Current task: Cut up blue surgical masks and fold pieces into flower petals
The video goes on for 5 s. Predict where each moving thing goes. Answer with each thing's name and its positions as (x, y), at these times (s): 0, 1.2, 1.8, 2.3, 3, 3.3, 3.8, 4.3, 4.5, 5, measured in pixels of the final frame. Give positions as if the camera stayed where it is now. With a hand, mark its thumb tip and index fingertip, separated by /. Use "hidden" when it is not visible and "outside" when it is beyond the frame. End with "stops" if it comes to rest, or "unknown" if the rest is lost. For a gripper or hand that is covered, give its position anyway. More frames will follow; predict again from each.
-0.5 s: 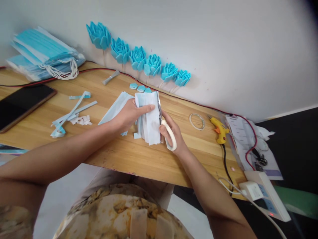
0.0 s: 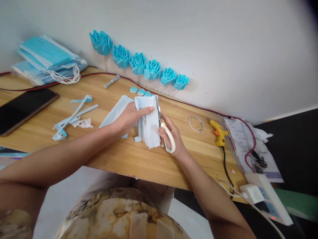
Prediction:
white-handled scissors: (162, 124) (163, 125) (163, 126) (163, 126) (163, 124) (163, 124) (181, 116) (174, 119) (172, 119) (169, 123)
trimmed blue-and-white surgical mask: (149, 121) (149, 125) (149, 126) (149, 126) (149, 126) (147, 126) (159, 112) (157, 86) (155, 99) (147, 100)
left hand: (157, 108)/(152, 110) (157, 108)/(152, 110) (156, 107)/(151, 113) (156, 107)/(151, 112) (156, 106)/(152, 112) (155, 105)/(151, 111) (155, 111)/(157, 96) (123, 70)/(142, 80) (141, 88)/(152, 91) (146, 101)/(164, 106)
right hand: (157, 126)/(155, 111) (158, 128)/(154, 112) (158, 127)/(155, 112) (158, 128)/(156, 111) (160, 126)/(156, 112) (162, 125)/(155, 111) (181, 113)/(174, 106) (179, 113)/(167, 119) (177, 114)/(164, 116) (170, 127)/(158, 119)

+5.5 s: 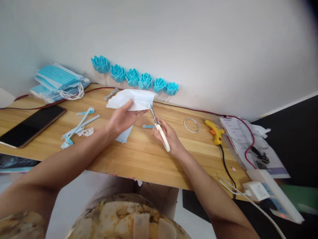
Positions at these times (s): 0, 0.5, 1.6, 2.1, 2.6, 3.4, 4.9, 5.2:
white-handled scissors: (158, 125) (157, 124) (171, 119) (170, 120) (173, 119) (167, 123) (157, 126) (160, 125)
trimmed blue-and-white surgical mask: (131, 100) (122, 92) (139, 108) (139, 112) (144, 105) (141, 112) (128, 99) (131, 103)
left hand: (132, 97)/(139, 94) (116, 87)/(130, 82) (137, 107)/(148, 111) (154, 118)/(145, 130) (159, 115)/(152, 124) (154, 119)/(145, 127) (144, 101)/(139, 115) (148, 107)/(142, 119)
right hand: (150, 130)/(150, 119) (154, 129)/(152, 116) (158, 124)/(162, 115) (158, 125)/(163, 115) (160, 123)/(167, 111) (156, 126)/(161, 114) (153, 132)/(147, 126) (155, 128)/(148, 121)

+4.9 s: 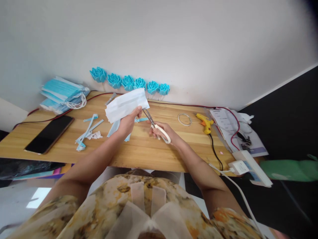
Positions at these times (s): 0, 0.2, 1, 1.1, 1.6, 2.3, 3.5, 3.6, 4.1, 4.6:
trimmed blue-and-white surgical mask: (127, 105) (130, 108) (134, 110) (134, 110) (134, 109) (135, 110) (135, 110) (134, 109) stops
left hand: (141, 106)/(138, 117) (145, 110)/(140, 120) (148, 115)/(144, 123) (148, 115)/(144, 122) (148, 115)/(144, 122) (149, 115)/(144, 123) (148, 114)/(144, 122) (147, 112)/(145, 120) (144, 111)/(142, 119) (146, 111)/(142, 116)
right hand: (150, 130)/(146, 125) (152, 127)/(146, 121) (154, 124)/(147, 119) (155, 124)/(148, 119) (154, 125)/(148, 120) (155, 124)/(148, 120) (152, 124)/(149, 121) (152, 124)/(149, 121) (155, 124)/(148, 119) (154, 124)/(148, 119)

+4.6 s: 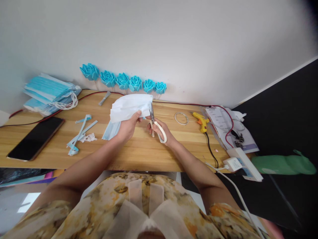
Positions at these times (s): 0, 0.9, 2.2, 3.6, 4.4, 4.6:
white-handled scissors: (154, 122) (155, 122) (160, 118) (155, 123) (155, 125) (155, 126)
trimmed blue-and-white surgical mask: (131, 108) (134, 110) hidden (136, 122) (136, 125) (135, 126)
left hand: (142, 111)/(138, 117) (145, 115)/(142, 123) unknown
right hand: (152, 125)/(144, 119) (153, 123)/(148, 125) (157, 119)/(155, 124) (151, 128)/(153, 130) (151, 129)/(151, 129) (152, 130)/(150, 130)

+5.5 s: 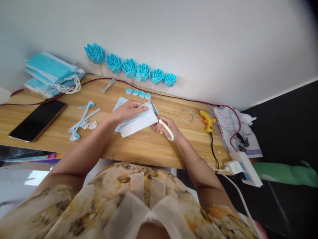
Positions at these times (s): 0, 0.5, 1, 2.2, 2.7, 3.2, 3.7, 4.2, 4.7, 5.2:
white-handled scissors: (160, 121) (159, 121) (158, 120) (158, 121) (158, 121) (158, 121) (175, 113) (169, 111) (168, 113) (172, 112)
trimmed blue-and-white surgical mask: (139, 120) (138, 120) (137, 120) (138, 123) (137, 122) (137, 123) (156, 103) (147, 97) (153, 97) (154, 97)
left hand: (149, 109)/(145, 116) (148, 107)/(144, 114) (147, 108)/(143, 114) (151, 112)/(149, 117) (150, 112)/(148, 117) (151, 114)/(148, 116) (145, 105)/(142, 97) (133, 90)/(123, 79) (145, 96)/(152, 101) (147, 100)/(147, 102)
right hand: (155, 126)/(155, 126) (152, 127)/(154, 126) (151, 127)/(150, 124) (152, 126)/(149, 123) (152, 127)/(148, 122) (151, 128)/(149, 122) (172, 106)/(170, 112) (168, 111)/(162, 109) (169, 113)/(158, 110) (172, 113)/(161, 108)

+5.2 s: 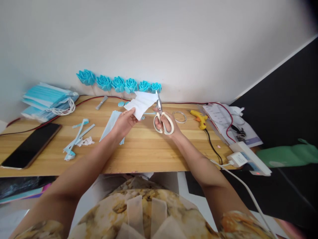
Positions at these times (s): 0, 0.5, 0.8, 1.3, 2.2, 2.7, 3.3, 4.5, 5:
white-handled scissors: (161, 114) (163, 114) (158, 118) (156, 120) (159, 115) (158, 115) (150, 124) (154, 118) (154, 119)
trimmed blue-and-white surgical mask: (142, 104) (138, 99) (138, 103) (136, 108) (135, 102) (136, 104) (125, 107) (131, 104) (131, 103)
thin mask edge strip: (149, 114) (144, 116) (145, 121) (143, 123) (148, 118) (134, 121) (138, 129) (139, 126) (139, 126)
right hand: (160, 114)/(151, 113) (165, 114)/(151, 112) (160, 122)/(148, 117) (159, 126)/(147, 122) (161, 114)/(152, 113) (159, 115)/(151, 113) (146, 128)/(142, 123) (154, 121)/(147, 117) (154, 124)/(145, 119)

